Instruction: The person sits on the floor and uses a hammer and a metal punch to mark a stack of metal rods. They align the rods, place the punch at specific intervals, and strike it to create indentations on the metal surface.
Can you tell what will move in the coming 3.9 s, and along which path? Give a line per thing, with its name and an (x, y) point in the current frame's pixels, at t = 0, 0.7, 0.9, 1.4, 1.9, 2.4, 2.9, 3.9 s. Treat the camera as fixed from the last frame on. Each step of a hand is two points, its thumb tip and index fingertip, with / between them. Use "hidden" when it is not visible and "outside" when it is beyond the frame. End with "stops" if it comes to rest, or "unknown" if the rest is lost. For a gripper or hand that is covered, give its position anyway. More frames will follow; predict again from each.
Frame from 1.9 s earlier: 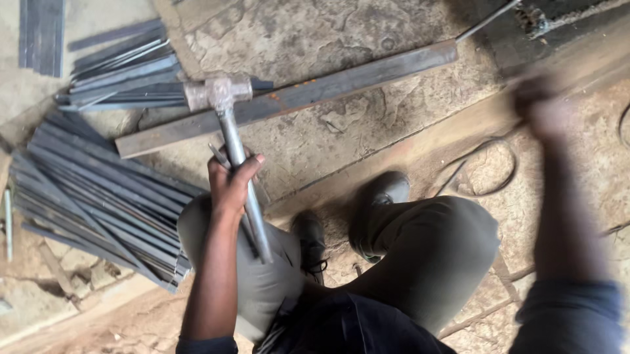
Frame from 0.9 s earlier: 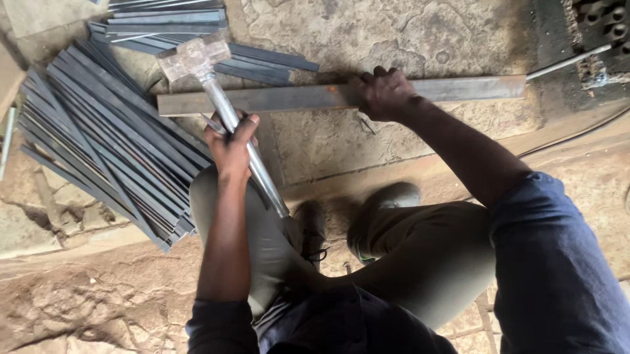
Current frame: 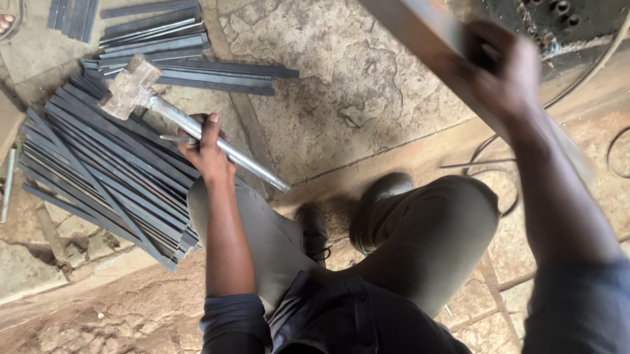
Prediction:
steel-handled sledgehammer: (177, 116) (162, 112) (204, 97) (150, 115) (182, 174) (193, 172) (199, 169) (198, 171)
pointed metal punch: (177, 140) (144, 118) (182, 101) (117, 99) hidden hidden hidden hidden
long rusty rectangular metal bar: (468, 64) (508, 283) (499, 284) (560, 187) stops
bundle of long flat metal strips: (192, 77) (192, 77) (192, 77) (192, 77) (192, 77) (192, 77) (191, 61) (194, 68)
left hand: (214, 115)/(204, 118) (183, 93)/(180, 99) (222, 84)/(220, 91) (157, 92)/(143, 99) (200, 178)/(181, 184) (206, 171)/(190, 175) stops
right hand: (450, 66)/(464, 44) (485, 299)/(511, 302) (486, 291)/(511, 294) (533, 131)/(543, 112) (354, 109)/(362, 111) (313, 97)/(303, 68) (259, 88)/(254, 53) (259, 94)/(258, 73)

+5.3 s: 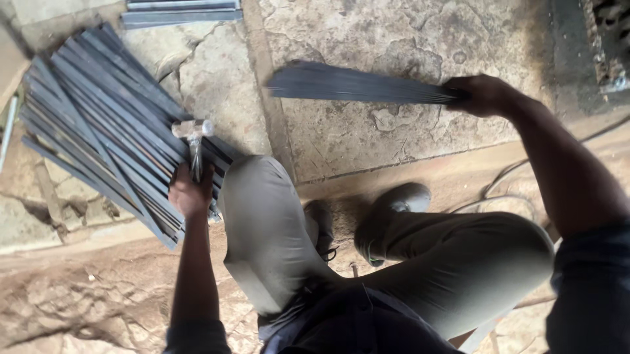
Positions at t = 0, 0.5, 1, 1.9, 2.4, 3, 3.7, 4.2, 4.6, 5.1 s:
pointed metal punch: hidden (183, 162) (294, 65) (352, 95) (358, 84) (353, 75) (345, 88) (348, 87) stops
bundle of long flat metal strips: (369, 87) (382, 99) (372, 99) (399, 96) (398, 95) (398, 103) (403, 99) stops
left hand: (211, 167)/(192, 171) (202, 156)/(183, 157) (304, 67)/(294, 71) (342, 97)/(353, 80) (354, 88)/(352, 80) (351, 77)/(352, 60) (350, 103)/(344, 85) (348, 96)/(344, 86) (348, 94)/(345, 86) (348, 99)/(344, 90)
right hand: (443, 108)/(439, 93) (458, 126)/(451, 105) (460, 107)/(458, 81) (435, 106)/(443, 76) (447, 104)/(451, 83) (466, 84)/(468, 62) (458, 103)/(460, 90) (456, 102)/(458, 99) (460, 96)/(461, 95) (465, 106)/(460, 100)

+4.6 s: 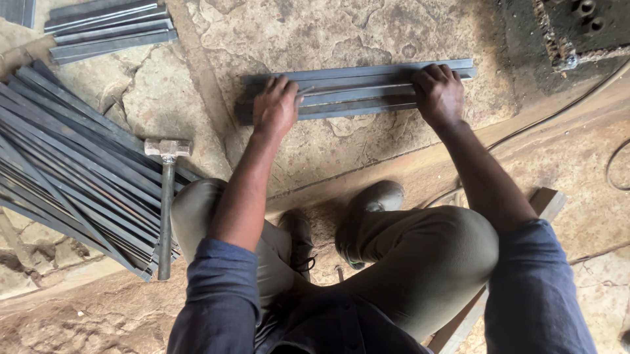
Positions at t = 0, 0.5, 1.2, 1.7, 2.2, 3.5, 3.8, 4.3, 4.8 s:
pointed metal punch: (301, 92) (302, 93) (301, 93) (298, 100) (302, 102) (309, 107) (311, 110) (314, 114) hidden
left hand: (299, 98)/(294, 91) (301, 103)/(294, 95) (304, 98)/(295, 88) (304, 115)/(296, 99) (304, 109)/(297, 100) (308, 114)/(305, 106) (326, 124)/(315, 97) (328, 140)/(307, 80) (312, 115)/(297, 97)
right hand: (414, 81)/(416, 81) (420, 92)/(414, 86) (416, 114)/(418, 85) (417, 104)/(416, 92) (425, 105)/(423, 103) (405, 124)/(407, 117) (414, 113)/(416, 107) (407, 127)/(408, 75) (416, 127)/(424, 82)

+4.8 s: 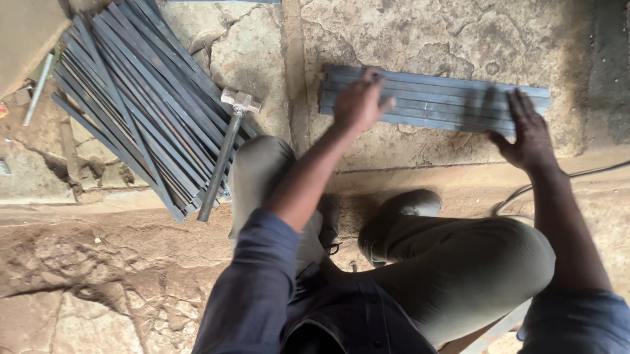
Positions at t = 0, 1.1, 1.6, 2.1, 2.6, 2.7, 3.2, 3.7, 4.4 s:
pointed metal punch: hidden hidden hidden hidden hidden hidden (523, 124) (242, 50) (301, 61)
short flat metal strip: hidden hidden hidden hidden outside outside (580, 97) (549, 109) (553, 106)
left hand: (393, 97)/(382, 76) (290, 98)/(276, 85) outside/(258, 9) unknown
right hand: (489, 134)/(513, 90) (568, 228)/(576, 215) (463, 190)/(471, 157) (425, 191)/(426, 153) (473, 147)/(492, 102) (534, 127)/(569, 80) (567, 116)/(574, 96) (552, 123)/(553, 109) (554, 122)/(555, 104)

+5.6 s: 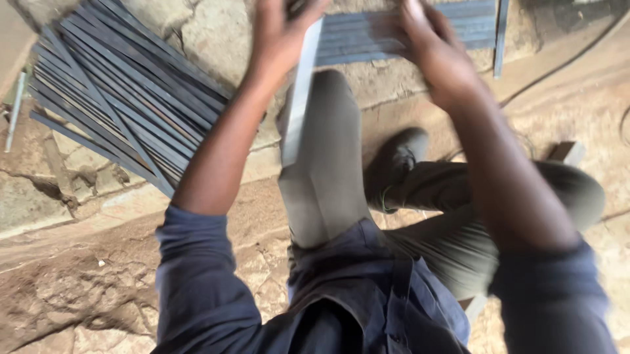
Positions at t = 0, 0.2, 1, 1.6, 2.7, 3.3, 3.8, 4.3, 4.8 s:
steel-handled sledgehammer: (308, 54) (384, 49) (339, 134) (343, 136) (344, 137) (344, 138) (356, 130) (374, 89) (368, 103)
pointed metal punch: hidden hidden (298, 42) (291, 22) (280, 36) (284, 32) (296, 28) (294, 24) (285, 28)
left hand: (317, 6)/(308, 0) outside/(325, 3) (304, 33)/(294, 8) (300, 25)/(300, 27) (287, 33)/(283, 34) (292, 31)/(287, 32) (308, 32)/(296, 22) (306, 28)/(286, 12) (294, 31)/(284, 25)
right hand: (417, 10)/(412, 3) outside (325, 137)/(332, 137) (328, 137)/(333, 137) (329, 142)/(336, 139) (329, 143)/(334, 139) (341, 124)/(344, 129) (362, 83)/(365, 92) (354, 94)/(358, 100)

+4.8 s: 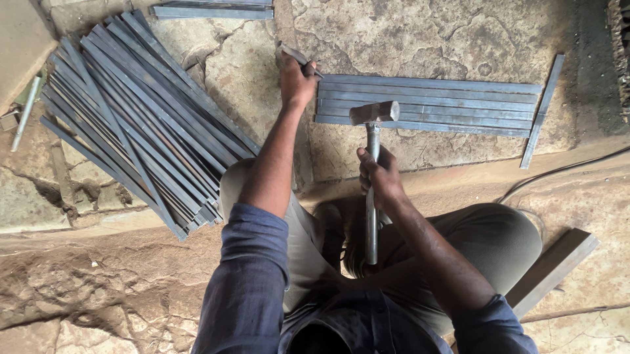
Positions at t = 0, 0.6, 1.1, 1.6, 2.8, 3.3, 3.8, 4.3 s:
steel-handled sledgehammer: (373, 162) (370, 163) (443, 120) (385, 80) (510, 106) (410, 96) (406, 140) (400, 142)
pointed metal punch: (300, 59) (299, 61) (321, 62) (323, 66) (317, 71) (295, 69) (298, 76) (299, 75)
left hand: (310, 64)/(300, 55) (309, 62)/(299, 56) (323, 62)/(319, 55) (327, 67)/(321, 70) (327, 74)/(318, 58) (305, 68)/(301, 67) (308, 75)/(302, 72) (310, 77)/(303, 73)
right hand: (359, 151)/(364, 156) (354, 153)/(361, 159) (410, 128)/(410, 121) (370, 79)/(377, 103) (501, 124)/(458, 118) (392, 95)/(399, 117) (397, 133)/(398, 154) (389, 136)/(390, 159)

